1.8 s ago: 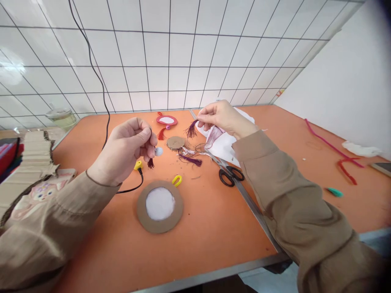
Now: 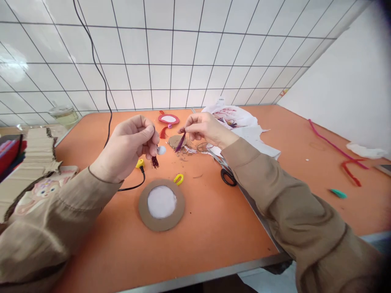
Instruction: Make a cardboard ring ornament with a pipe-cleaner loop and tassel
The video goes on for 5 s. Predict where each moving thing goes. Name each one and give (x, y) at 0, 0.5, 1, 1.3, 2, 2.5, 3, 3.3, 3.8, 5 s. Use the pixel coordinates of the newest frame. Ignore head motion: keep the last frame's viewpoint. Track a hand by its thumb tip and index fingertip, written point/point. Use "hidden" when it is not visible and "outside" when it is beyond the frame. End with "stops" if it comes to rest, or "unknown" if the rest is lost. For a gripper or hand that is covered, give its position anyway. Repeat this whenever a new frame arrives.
dark purple tassel with white bell: (156, 157) (156, 156) (156, 157) (156, 156) (155, 157) (160, 163) (157, 158) (161, 169) (166, 154) (164, 157)
loose purple tassel: (181, 142) (189, 131) (218, 112) hidden hidden hidden hidden hidden hidden hidden
left hand: (159, 129)/(150, 132) (159, 129)/(150, 132) (158, 129)/(149, 133) (158, 130)/(150, 132) (156, 129)/(151, 133) (161, 133)/(157, 139) (162, 143)/(159, 143) (163, 136)/(158, 142) (170, 137)/(170, 146) (173, 144)/(170, 153)
right hand: (184, 129)/(188, 129) (192, 123)/(197, 119) (224, 107)/(223, 107) (210, 123)/(207, 122) (194, 145)/(185, 138) (162, 165)/(159, 162) (158, 157)/(161, 157) (158, 157)/(165, 157) (159, 140)/(172, 144) (168, 134)/(171, 137)

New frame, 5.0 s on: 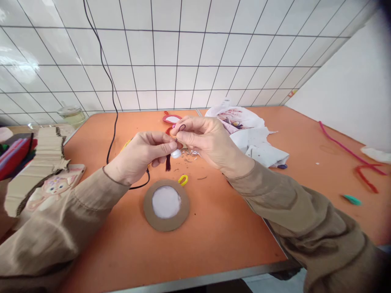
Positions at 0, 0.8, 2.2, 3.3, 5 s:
dark purple tassel with white bell: (170, 158) (173, 157) (165, 154) (163, 151) (163, 144)
left hand: (180, 145)/(176, 154) (180, 146)/(180, 154) (173, 139)/(170, 147) (172, 134)/(166, 144) (164, 130)/(162, 135)

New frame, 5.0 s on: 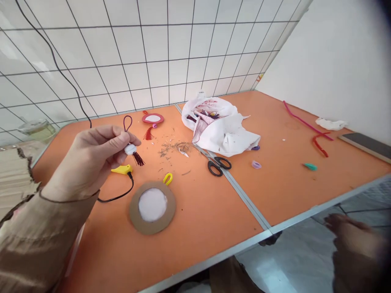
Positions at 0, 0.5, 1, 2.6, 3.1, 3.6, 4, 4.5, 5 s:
dark purple tassel with white bell: (133, 152) (133, 156) (127, 155) (126, 147) (128, 150) (132, 154) (138, 160) (142, 155) (145, 160)
left hand: (132, 138)/(130, 143) (136, 139)/(133, 147) (131, 136)/(127, 146) (129, 132)/(125, 140) (129, 136)/(126, 144) (137, 138)/(134, 147) (144, 143)/(143, 154) (146, 143)/(152, 150) (151, 150)/(155, 152)

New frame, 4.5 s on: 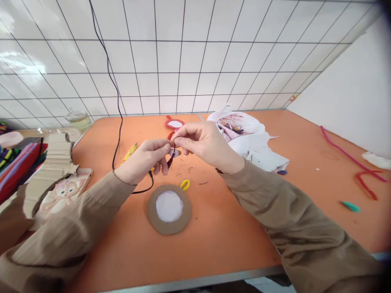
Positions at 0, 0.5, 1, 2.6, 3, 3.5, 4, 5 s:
dark purple tassel with white bell: (172, 157) (174, 162) (176, 165) hidden (149, 195) (146, 188) (150, 192) (138, 177)
cardboard ring with yellow loop: (169, 208) (169, 208) (169, 208) (169, 208) (169, 208) (169, 208) (169, 208) (151, 175)
left hand: (177, 147)/(179, 154) (181, 154)/(182, 157) (180, 145)/(185, 152) unknown
right hand: (172, 140)/(175, 146) (175, 137)/(172, 141) (174, 135)/(176, 139) (193, 192)/(197, 195) (182, 176)/(178, 175) (179, 159)/(173, 158) (181, 181)/(178, 183) (178, 201)/(179, 213)

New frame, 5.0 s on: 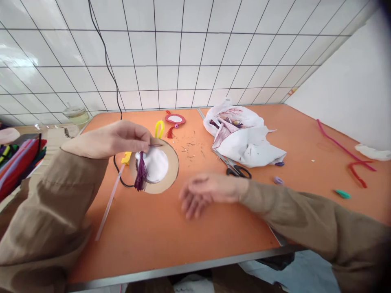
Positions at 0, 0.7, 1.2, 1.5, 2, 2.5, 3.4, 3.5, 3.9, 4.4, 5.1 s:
dark purple tassel with white bell: (141, 168) (130, 155) (166, 165) (174, 163) (173, 152) (181, 163) (216, 218) (216, 220) (216, 222) (215, 220) (196, 190)
cardboard ring with yellow loop: (155, 165) (145, 149) (174, 162) (182, 158) (205, 102) (200, 108) (178, 159) (178, 160) (175, 166) (173, 171) (169, 157)
left hand: (152, 148)/(143, 156) (137, 125)/(129, 139) (171, 146)/(161, 149) (177, 144)/(170, 148) (183, 131)/(180, 143) (196, 145)/(192, 158) (235, 211)/(223, 216) (234, 213)/(225, 220) (239, 217)/(225, 221) (230, 211)/(225, 221) (212, 168)/(207, 181)
right hand: (180, 190)/(181, 202) (164, 145)/(159, 144) (180, 136)/(176, 147) (185, 145)/(189, 151) (210, 100)/(214, 102) (212, 100)/(216, 109) (180, 149)/(178, 152) (180, 151)/(178, 153) (180, 156)/(183, 161) (181, 160)/(178, 161) (182, 158)/(176, 156)

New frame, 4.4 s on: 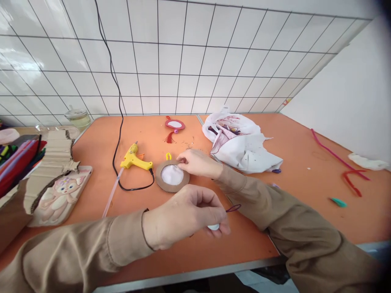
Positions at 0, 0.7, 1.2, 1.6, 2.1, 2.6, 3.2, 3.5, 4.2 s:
dark purple tassel with white bell: (214, 225) (196, 194) (185, 180) (185, 180) (184, 177) (193, 180) (198, 183) (198, 171) (192, 174)
cardboard ring with yellow loop: (172, 175) (178, 184) stops
left hand: (229, 217)/(224, 226) (211, 173)/(206, 186) (192, 161)/(196, 172) (193, 164)/(196, 172) (181, 154)/(198, 168) (198, 159)/(200, 168) (201, 161)/(204, 171) (199, 163)/(201, 165) (194, 160)/(196, 166)
right hand: (180, 165)/(178, 166) (182, 163)/(176, 160) (194, 161)/(186, 157) (190, 162)/(190, 161) (188, 158)/(190, 157) (196, 162)/(198, 165) (197, 162)/(199, 164) (192, 158)/(196, 159) (190, 156)/(191, 156)

